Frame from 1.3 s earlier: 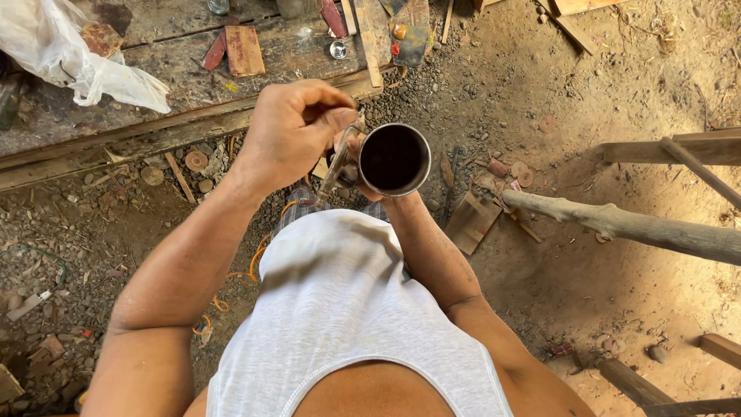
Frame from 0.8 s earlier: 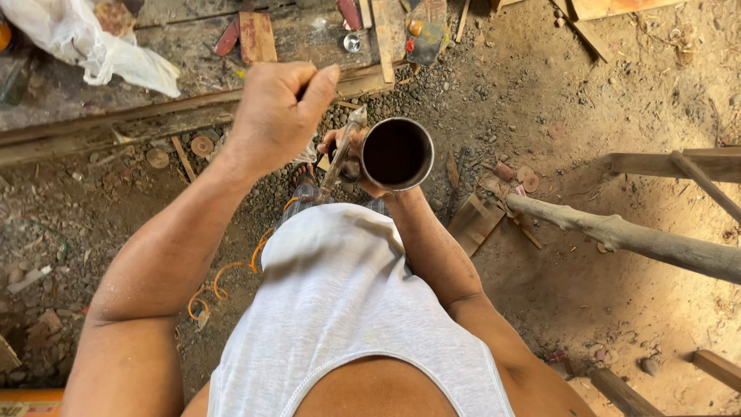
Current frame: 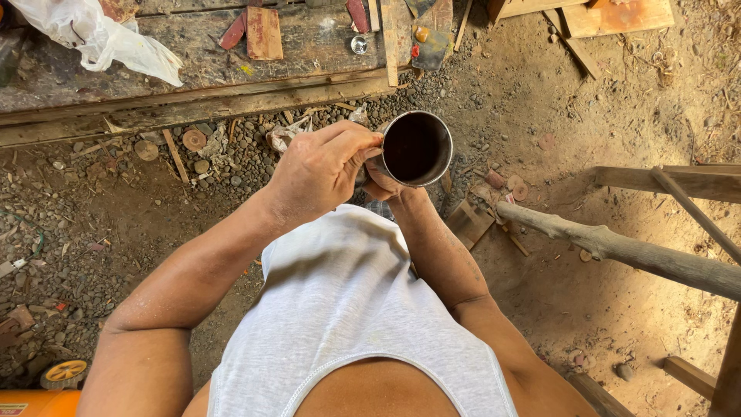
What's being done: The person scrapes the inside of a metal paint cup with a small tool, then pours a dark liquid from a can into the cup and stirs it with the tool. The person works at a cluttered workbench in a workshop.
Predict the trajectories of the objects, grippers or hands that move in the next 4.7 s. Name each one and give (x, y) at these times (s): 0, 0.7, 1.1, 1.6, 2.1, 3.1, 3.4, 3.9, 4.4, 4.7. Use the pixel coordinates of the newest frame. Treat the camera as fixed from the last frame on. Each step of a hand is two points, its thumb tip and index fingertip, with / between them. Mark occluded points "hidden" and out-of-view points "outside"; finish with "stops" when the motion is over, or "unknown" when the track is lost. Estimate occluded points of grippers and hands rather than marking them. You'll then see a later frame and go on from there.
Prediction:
spray gun with metal paint cup: (408, 151) (398, 155) (392, 151) (375, 164) (341, 142) (472, 137) (471, 126) (465, 156) (492, 206) (500, 220)
round metal cup lid: (355, 170) (354, 171) (348, 171) hidden hidden (418, 157) (492, 195) (569, 234) (551, 235) (562, 254)
left hand: (375, 149)/(376, 139) (323, 103)/(316, 119) (331, 137)/(333, 133) (319, 108)/(313, 111) (205, 119)/(209, 131) (407, 166)/(391, 108) (400, 157)/(405, 128) (402, 181)/(409, 143) (436, 206)/(455, 170) (442, 211)/(465, 179)
right hand: (385, 133)/(367, 138) (380, 134)/(356, 138) (372, 132)/(348, 130) (359, 145)/(344, 132) (331, 148)/(317, 139) (438, 142)/(414, 118) (534, 183)/(487, 155) (534, 255)/(590, 199) (503, 227)/(560, 199) (520, 244)/(567, 221)

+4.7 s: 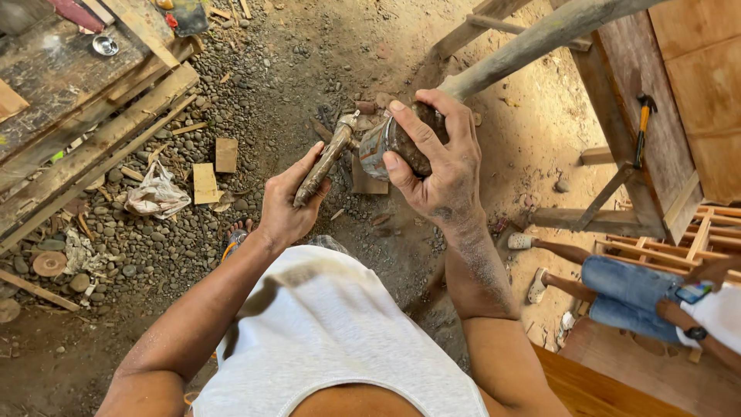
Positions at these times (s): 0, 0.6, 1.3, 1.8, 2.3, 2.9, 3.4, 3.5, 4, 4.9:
spray gun with metal paint cup: (366, 151) (368, 130) (370, 144) hidden hidden (394, 158) (330, 154) (323, 146) (343, 133) (343, 128)
round metal cup lid: (417, 137) (420, 118) (410, 130) (309, 183) (347, 220) (419, 145) (372, 138) (364, 128) (363, 105) (362, 97)
left hand: (329, 182)/(321, 142) (323, 176)/(317, 131) (310, 208)/(324, 147) (347, 197)/(346, 161) (374, 244)/(389, 209) (299, 201)/(298, 177) (309, 180)/(306, 157) (309, 176)/(307, 160) (324, 167)/(318, 161) (328, 164)/(323, 156)
right hand: (384, 155)/(399, 109) (367, 136)/(438, 103) (364, 152)/(400, 116) (279, 202)/(320, 160) (311, 241)/(344, 174) (379, 170)/(418, 130) (338, 171)/(368, 110) (344, 169)/(379, 96) (299, 200)/(289, 196) (298, 204)/(290, 198)

